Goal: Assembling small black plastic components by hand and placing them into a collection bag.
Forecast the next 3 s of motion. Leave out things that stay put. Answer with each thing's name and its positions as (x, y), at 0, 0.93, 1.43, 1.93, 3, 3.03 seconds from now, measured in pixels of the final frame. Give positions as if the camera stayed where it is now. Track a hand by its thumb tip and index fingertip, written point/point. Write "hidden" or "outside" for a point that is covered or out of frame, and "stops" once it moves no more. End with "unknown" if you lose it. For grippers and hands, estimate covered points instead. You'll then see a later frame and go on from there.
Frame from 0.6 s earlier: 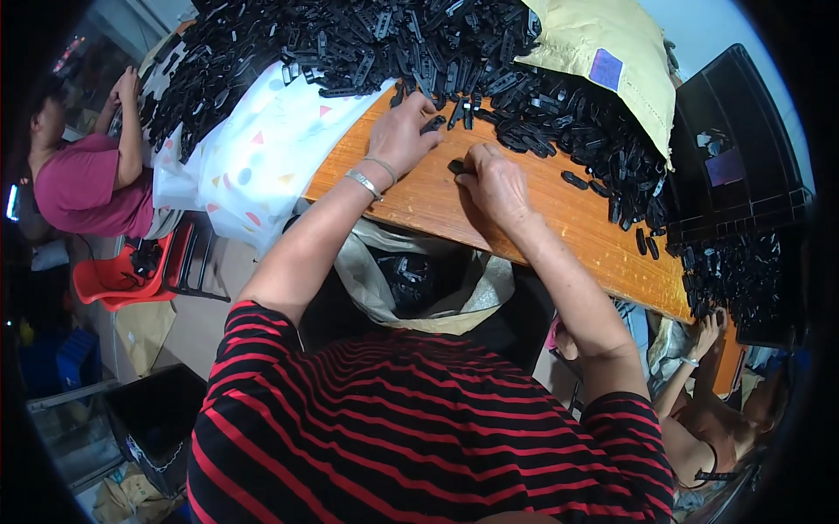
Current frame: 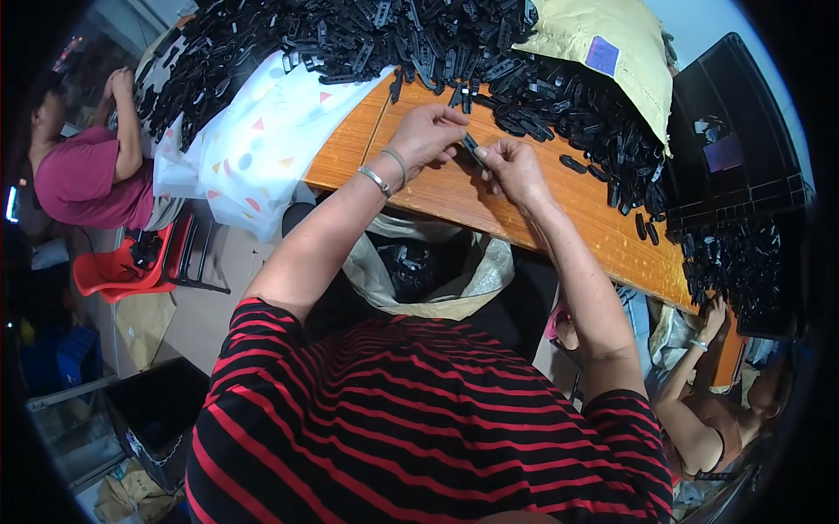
black plastic clip half: (469, 143) (458, 180) hidden hidden hidden hidden
black plastic clip half: (477, 159) (467, 185) hidden hidden hidden hidden
black plastic clip half: (455, 97) (455, 97) (459, 94) (444, 107) (471, 151) (473, 153)
black plastic clip half: hidden hidden (508, 126) (464, 164) stops
left hand: (466, 131)/(464, 127) (451, 166)/(440, 162) (459, 104)/(446, 94) (435, 121)/(426, 116) (472, 135)/(463, 123) (475, 137)/(465, 123)
right hand: (475, 149)/(484, 160) (466, 181)/(483, 184) (510, 134)/(514, 126) (467, 161)/(475, 140) (480, 156)/(484, 163) (478, 158)/(482, 165)

